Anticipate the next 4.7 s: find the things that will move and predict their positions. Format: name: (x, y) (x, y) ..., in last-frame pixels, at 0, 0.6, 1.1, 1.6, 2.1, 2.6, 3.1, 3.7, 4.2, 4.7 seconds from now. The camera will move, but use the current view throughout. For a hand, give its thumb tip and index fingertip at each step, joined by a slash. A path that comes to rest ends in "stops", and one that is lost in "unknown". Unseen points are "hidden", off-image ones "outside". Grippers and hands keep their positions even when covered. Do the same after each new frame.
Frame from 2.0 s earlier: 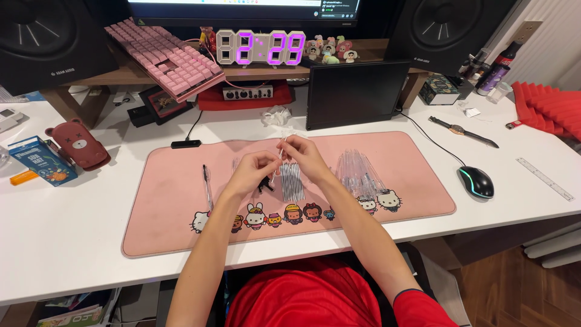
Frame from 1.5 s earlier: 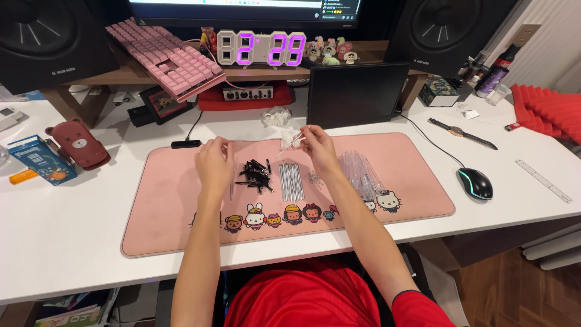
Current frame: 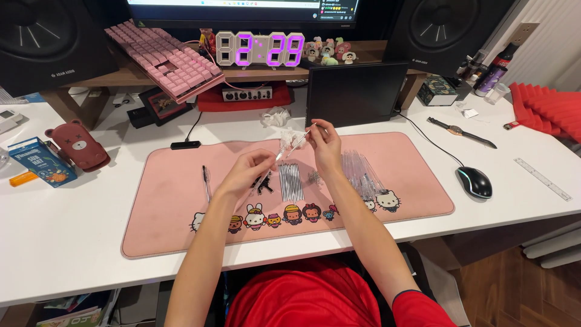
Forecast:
white pen ink refill: (298, 142) (303, 139) (300, 141) (292, 145) (280, 155) hidden hidden hidden hidden hidden
left hand: (275, 159)/(279, 157) (277, 163)/(280, 161) (277, 164)/(280, 161) (277, 164)/(280, 161) (277, 159)/(280, 157) (276, 157)/(278, 154) (276, 157)/(278, 154) (272, 156)/(273, 152) (273, 156)/(273, 153) (270, 160)/(267, 155)
right hand: (313, 126)/(313, 120) (321, 123)/(321, 118) (317, 124)/(318, 119) (308, 128)/(306, 125) (291, 139)/(289, 136) (286, 141)/(283, 140) (284, 143)/(281, 142) (281, 146)/(276, 140) stops

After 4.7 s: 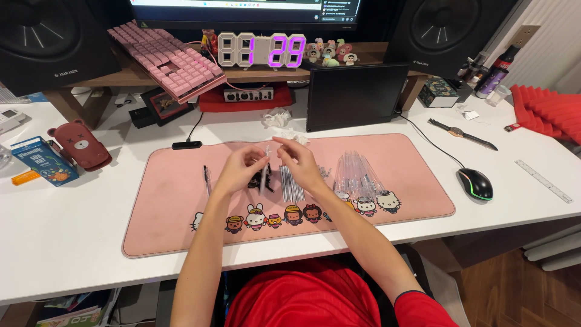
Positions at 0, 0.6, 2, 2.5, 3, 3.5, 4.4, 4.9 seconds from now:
clear pen barrel: (265, 170) (230, 179) (223, 172) stops
black pen clicker piece: hidden (269, 167) (269, 163) (257, 143) (250, 139) (253, 139) (273, 150) (275, 155)
crumpled white tissue: (289, 134) (289, 134) (289, 134) (289, 134) (289, 143) (306, 120) (277, 140) (278, 146)
left hand: (270, 160)/(267, 155) (233, 166)/(224, 160) (236, 151)/(238, 152) (259, 154)/(259, 156) (253, 150)/(253, 151) (256, 150)/(256, 151) (272, 157)/(271, 153) (276, 159)/(276, 154)
right hand: (279, 150)/(273, 138) (286, 145)/(282, 139) (267, 156)/(273, 159) (259, 135)/(260, 142) (293, 142)/(289, 138) (304, 122)/(304, 115) (280, 146)/(279, 138) (277, 147)/(279, 148)

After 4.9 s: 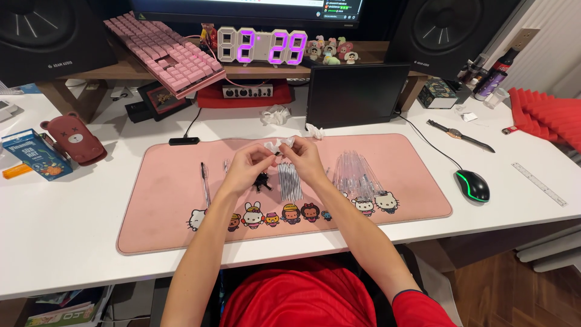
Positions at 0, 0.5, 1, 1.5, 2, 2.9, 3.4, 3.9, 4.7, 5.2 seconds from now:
black pen clicker piece: (276, 153) (273, 151) (273, 149) (271, 147) (269, 143) (268, 151) (276, 153) stops
left hand: (276, 158)/(276, 152) (272, 154)/(272, 149) (270, 152)/(269, 146) (270, 149)/(270, 141) (261, 143)/(261, 137) (275, 154)/(262, 151) (271, 147)/(273, 158) (275, 152)/(278, 161) (273, 151)/(275, 160) (270, 150)/(275, 160)

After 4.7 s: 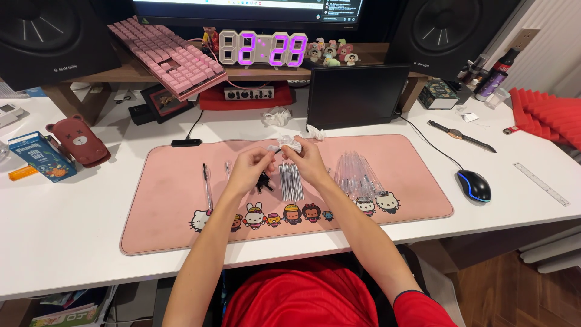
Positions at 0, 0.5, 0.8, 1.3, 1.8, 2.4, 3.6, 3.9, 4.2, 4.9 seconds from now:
black pen clicker piece: (277, 152) (276, 151) (277, 152) (275, 151) (274, 152) (264, 146) (281, 151) (280, 152) (278, 151) (274, 151)
left hand: (274, 152)/(276, 160) (271, 151)/(276, 161) (274, 156)/(274, 157) (272, 154)/(273, 157) (274, 154)/(272, 148) (265, 145)/(269, 141) (281, 160)/(278, 154) (279, 160)/(278, 156) (274, 158)/(273, 153) (267, 150)/(268, 147)

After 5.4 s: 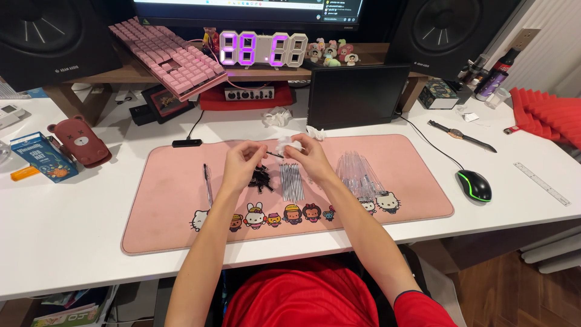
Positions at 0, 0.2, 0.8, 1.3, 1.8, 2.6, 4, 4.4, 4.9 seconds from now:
crumpled white tissue: (289, 145) (280, 152) (276, 160) (276, 155) (279, 152) (276, 155) (293, 128) stops
left hand: (265, 148)/(267, 148) (267, 150)/(269, 150) (270, 152)/(271, 152) (269, 151)/(269, 149) (265, 146)/(263, 145) (267, 149)/(264, 148) (269, 158)/(271, 149) (272, 163)/(270, 157) (261, 153)/(261, 147)
right hand: (286, 148)/(289, 140) (289, 139)/(278, 144) (275, 160)/(274, 158) (276, 155)/(273, 157) (282, 151)/(279, 150) (279, 155)/(277, 156) (271, 160)/(269, 153) (272, 158)/(264, 150) (280, 152)/(277, 145)

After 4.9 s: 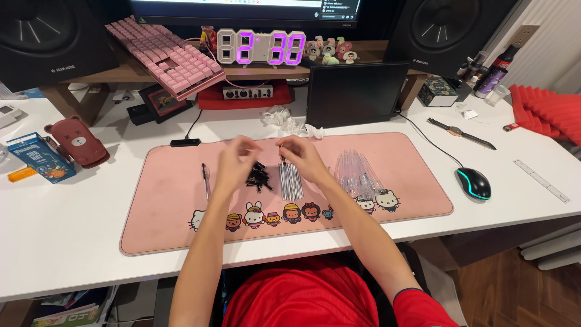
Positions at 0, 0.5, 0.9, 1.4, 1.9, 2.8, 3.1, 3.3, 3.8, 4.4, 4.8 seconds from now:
clear pen barrel: hidden (228, 180) (227, 180) (257, 160) (269, 167) (267, 170) (266, 170) (266, 169) (269, 166) (277, 158) (277, 159)
black pen clicker piece: (282, 156) (285, 149) (289, 146) (291, 141) (292, 140) (287, 144) (281, 150) (280, 150) (278, 147) (284, 137) (285, 138)
left hand: (259, 151)/(259, 146) (232, 166)/(223, 167) (234, 165)/(224, 168) (265, 154)/(267, 150) (277, 157)/(280, 154) (275, 156)/(278, 155) (276, 159)/(277, 154) (276, 159)/(277, 155) (278, 156)/(281, 154) (278, 161)/(281, 159) (278, 162)/(282, 160)
right hand: (279, 151)/(275, 143) (286, 141)/(287, 135) (292, 137)/(292, 132) (299, 133)/(298, 128) (300, 131)/(299, 126) (295, 135)/(295, 132) (286, 141)/(287, 138) (285, 143)/(285, 141) (281, 146)/(281, 136) (279, 150)/(286, 127) (279, 149)/(287, 131)

